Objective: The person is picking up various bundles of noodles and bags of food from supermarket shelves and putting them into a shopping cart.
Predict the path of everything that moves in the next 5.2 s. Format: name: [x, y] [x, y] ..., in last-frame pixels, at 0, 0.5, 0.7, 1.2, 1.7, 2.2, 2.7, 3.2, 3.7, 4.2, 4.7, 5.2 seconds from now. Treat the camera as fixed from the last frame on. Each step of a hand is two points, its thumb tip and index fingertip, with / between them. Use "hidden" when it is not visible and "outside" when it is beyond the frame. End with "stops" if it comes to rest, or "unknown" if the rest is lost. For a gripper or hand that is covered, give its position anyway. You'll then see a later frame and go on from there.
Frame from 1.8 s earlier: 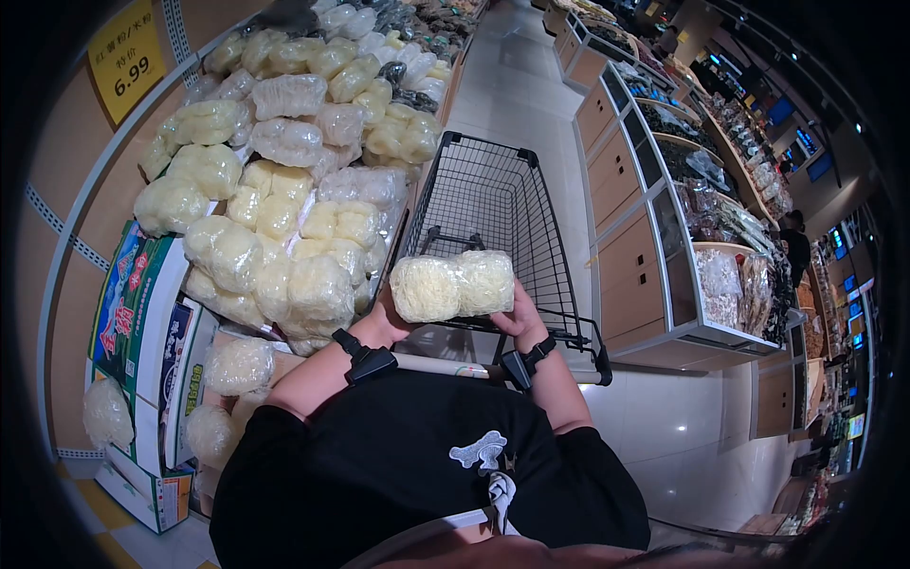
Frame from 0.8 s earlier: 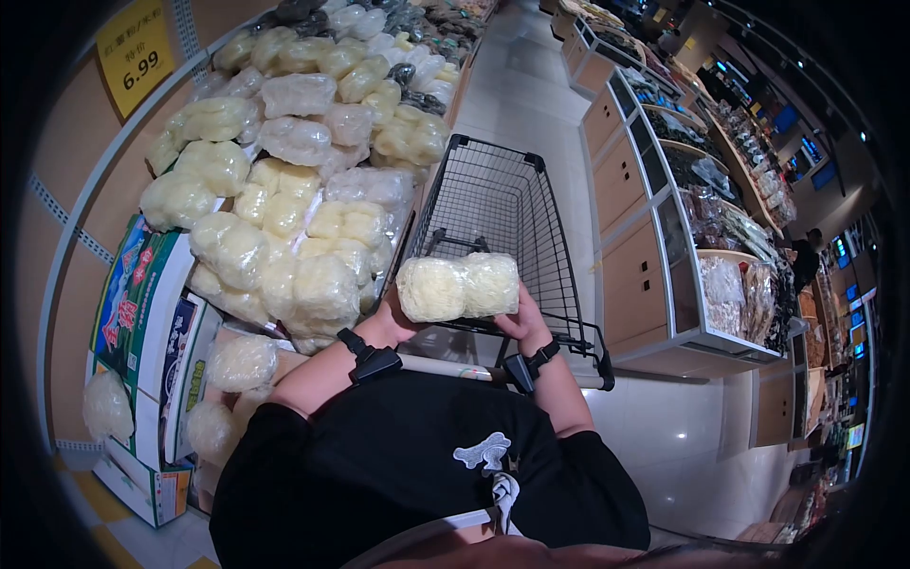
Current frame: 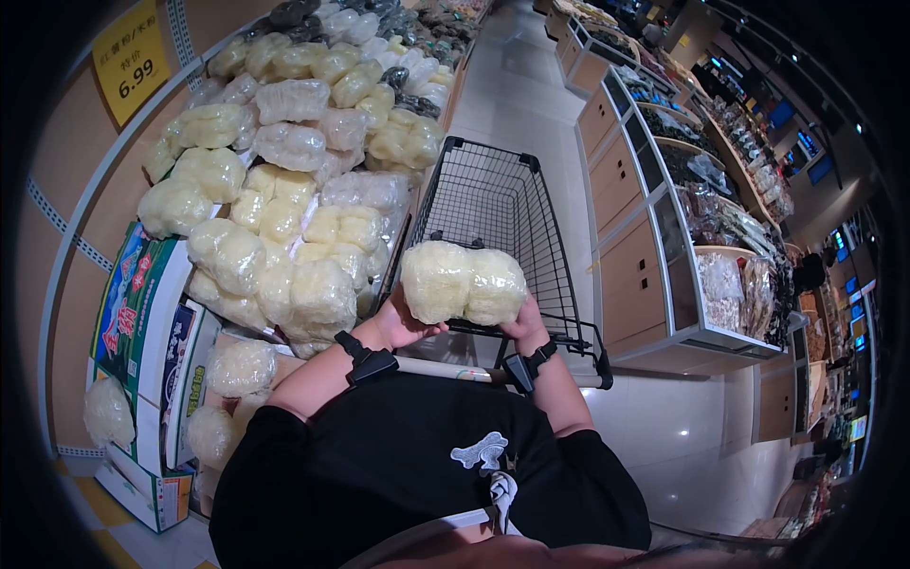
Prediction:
wrapped pale yellow noodle bundle: [462, 283] [461, 281] [461, 280] [462, 281] [463, 286] [479, 281] [503, 253] [509, 266] [498, 278] [488, 281] [492, 287] [511, 278]
left hand: [407, 272]/[445, 291] [407, 273]/[445, 289] [407, 273]/[445, 289] [408, 272]/[446, 289] [412, 272]/[444, 282] [418, 267]/[448, 274] [419, 277]/[434, 287] [425, 281]/[440, 287] [442, 282]/[455, 286] [437, 279]/[449, 283] [429, 278]/[443, 283] [428, 272]/[442, 274]
right hand: [514, 279]/[492, 273] [510, 279]/[486, 275] [510, 278]/[487, 275] [509, 277]/[487, 273] [526, 271]/[502, 265] [521, 279]/[515, 259] [513, 232]/[531, 223] [500, 259]/[525, 237] [490, 273]/[507, 255] [491, 282]/[509, 263] [496, 301]/[500, 298] [579, 215]/[581, 190]

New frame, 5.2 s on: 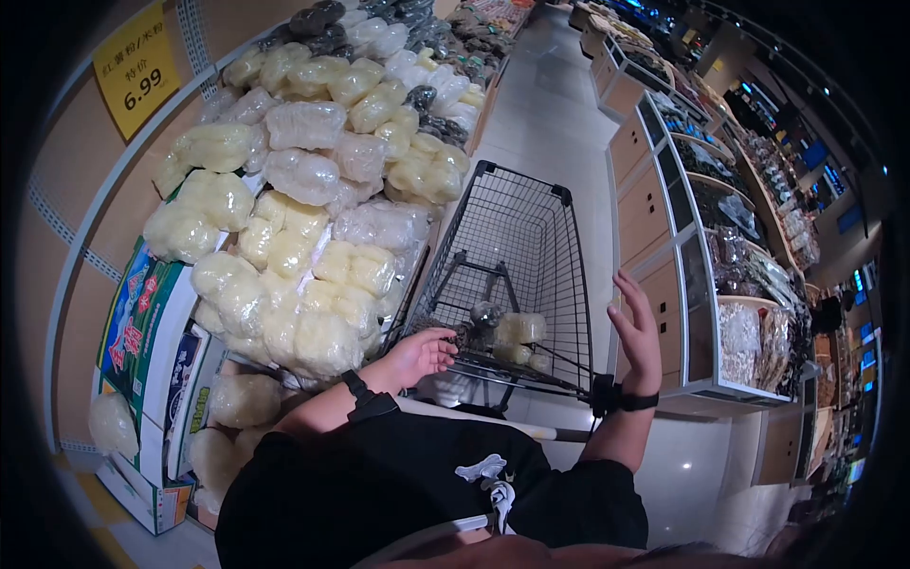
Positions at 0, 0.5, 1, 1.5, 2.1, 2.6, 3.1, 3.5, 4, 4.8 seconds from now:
black wire shopping cart: [505, 277] [522, 289] [497, 284] [516, 267] [533, 257] [553, 249] [551, 228] [541, 221] [535, 246] [568, 303]
left hand: [440, 339]/[454, 341] [456, 387]/[456, 383] [425, 424]/[426, 409] [454, 414]/[455, 399] [481, 377]/[477, 369] [518, 341]/[511, 332] [550, 326]/[546, 316] [562, 340]/[554, 331] [596, 387]/[585, 376] [649, 451]/[639, 441]
right hand: [608, 300]/[615, 271] [545, 447]/[554, 435] [547, 452]/[553, 442] [572, 433]/[568, 412] [590, 402]/[581, 384] [614, 359]/[603, 342] [627, 322]/[620, 313] [628, 320]/[621, 312] [648, 340]/[641, 332] [696, 392]/[688, 382]

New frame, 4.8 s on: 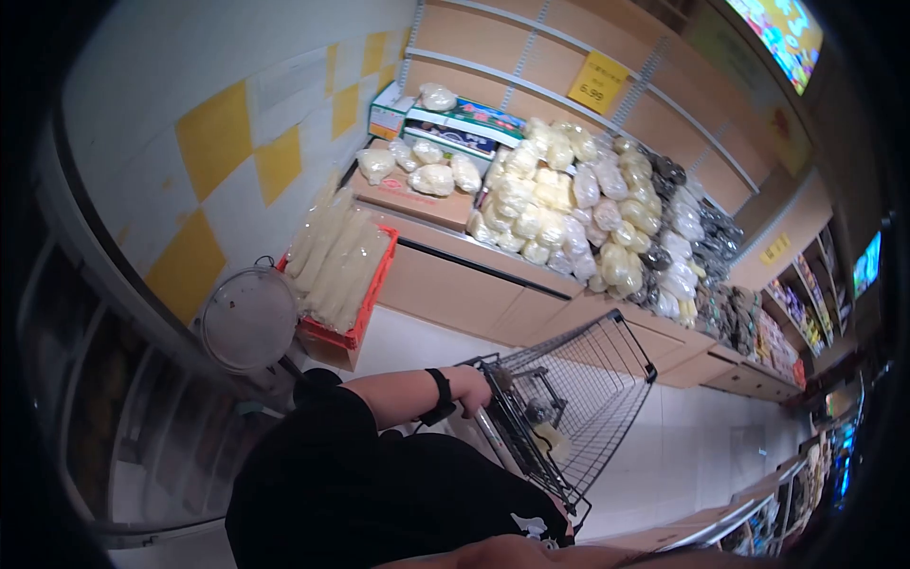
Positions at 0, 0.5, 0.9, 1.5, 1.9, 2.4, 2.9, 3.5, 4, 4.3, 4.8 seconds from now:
black wire shopping cart: [566, 405] [550, 433] [523, 446] [484, 398] [478, 387] [477, 388] [466, 403] [466, 416] [464, 410] [470, 403] [477, 384]
left hand: [462, 415]/[472, 408] [429, 456]/[438, 444] [409, 485]/[418, 468] [394, 426]/[397, 424] [341, 274]/[337, 272] [362, 313]/[368, 292] [258, 430]/[256, 414] [252, 422]/[251, 418] [250, 402]/[251, 399] [262, 404]/[260, 400] [359, 317]/[369, 305]
right hand: [525, 502]/[532, 499] [509, 535]/[516, 524] [505, 550]/[514, 539] [493, 547]/[504, 540] [489, 547]/[502, 541] [486, 546]/[498, 542] [483, 544]/[495, 541] [485, 545]/[494, 542] [483, 544]/[493, 541] [484, 543]/[496, 540] [480, 531]/[495, 529]

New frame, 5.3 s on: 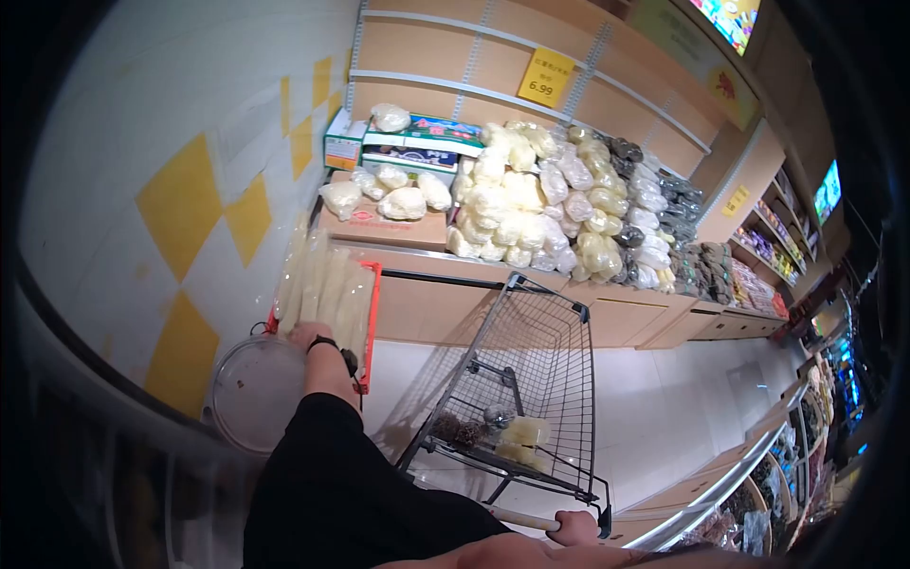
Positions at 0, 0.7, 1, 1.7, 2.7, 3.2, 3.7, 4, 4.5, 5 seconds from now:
black wire shopping cart: [519, 387] [526, 384] [521, 380] [530, 386] [543, 409] [552, 411] [561, 425] [561, 433] [547, 445] [530, 465]
long wrapped pack of straight noodles: [314, 286] [322, 285] [322, 287] [340, 279] [487, 383] [462, 397] [465, 418] stops
left hand: [315, 322]/[304, 320] [318, 331]/[307, 329] [321, 334]/[311, 330] [347, 326]/[339, 325] [476, 395]/[473, 395] [475, 410]/[469, 402] [489, 465]/[486, 454] [457, 500]/[453, 486] [433, 504]/[437, 491] [413, 519]/[420, 507]
right hand: [550, 531]/[560, 526] [538, 530]/[548, 527] [533, 530]/[544, 526] [536, 530]/[544, 525] [541, 529]/[546, 524] [541, 531]/[546, 526] [544, 537]/[552, 532] [548, 536]/[553, 528] [541, 542]/[543, 532] [541, 560]/[546, 549]

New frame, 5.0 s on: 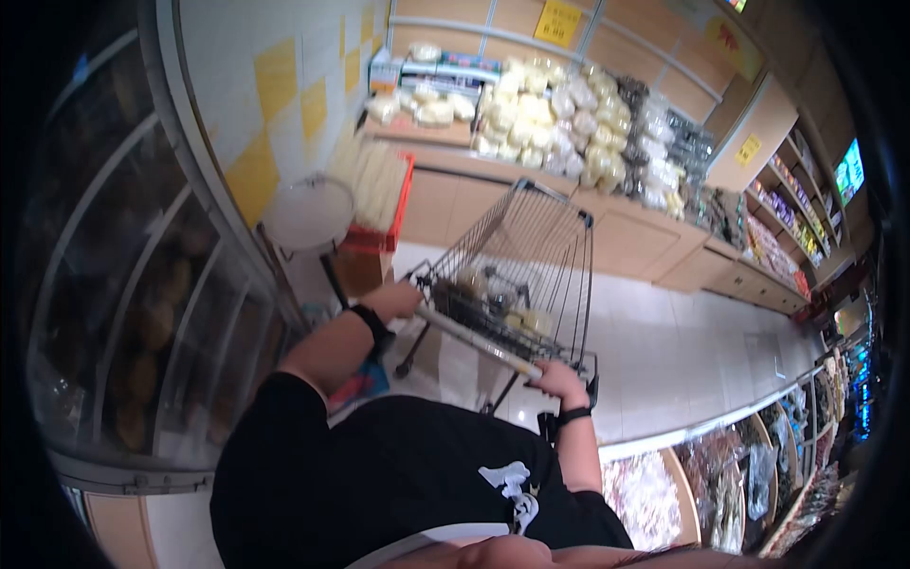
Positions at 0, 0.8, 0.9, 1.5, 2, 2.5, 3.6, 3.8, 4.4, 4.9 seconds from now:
black wire shopping cart: [512, 279] [459, 408] [456, 426] [409, 551] outside outside hidden hidden hidden hidden
left hand: [409, 332]/[416, 324] [353, 426]/[362, 421] [345, 442]/[353, 436] [304, 557]/[312, 549] outside outside unknown
right hand: [525, 395]/[531, 388] [484, 503]/[493, 495] [477, 518]/[485, 510] outside outside outside unknown

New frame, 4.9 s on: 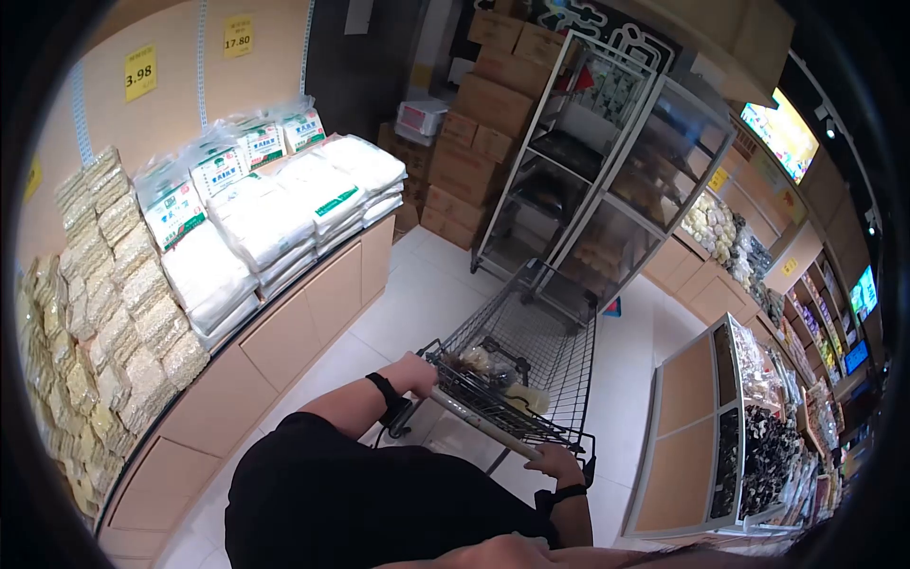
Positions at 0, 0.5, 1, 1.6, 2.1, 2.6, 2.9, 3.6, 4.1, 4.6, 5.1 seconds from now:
black wire shopping cart: [522, 357] [439, 329] [337, 310] [271, 329] [211, 393] [188, 402] [178, 387] [167, 394] [167, 399] [166, 384] [164, 374]
left hand: [415, 391]/[421, 386] [321, 374]/[329, 372] [248, 338]/[257, 339] [194, 361]/[201, 360] [154, 406]/[160, 404] [141, 422]/[150, 422] [132, 413]/[140, 412] [126, 408]/[133, 407] [126, 409]/[133, 407] [127, 408]/[134, 408] [118, 408]/[128, 405]
right hand: [528, 466]/[537, 460] [436, 462]/[451, 453] [319, 430]/[338, 428] [272, 453]/[288, 448] [221, 505]/[235, 501] [201, 527]/[216, 526] [190, 520]/[205, 520] [179, 511]/[192, 512] [174, 507]/[186, 508] [165, 500]/[177, 504] [168, 503]/[180, 503]

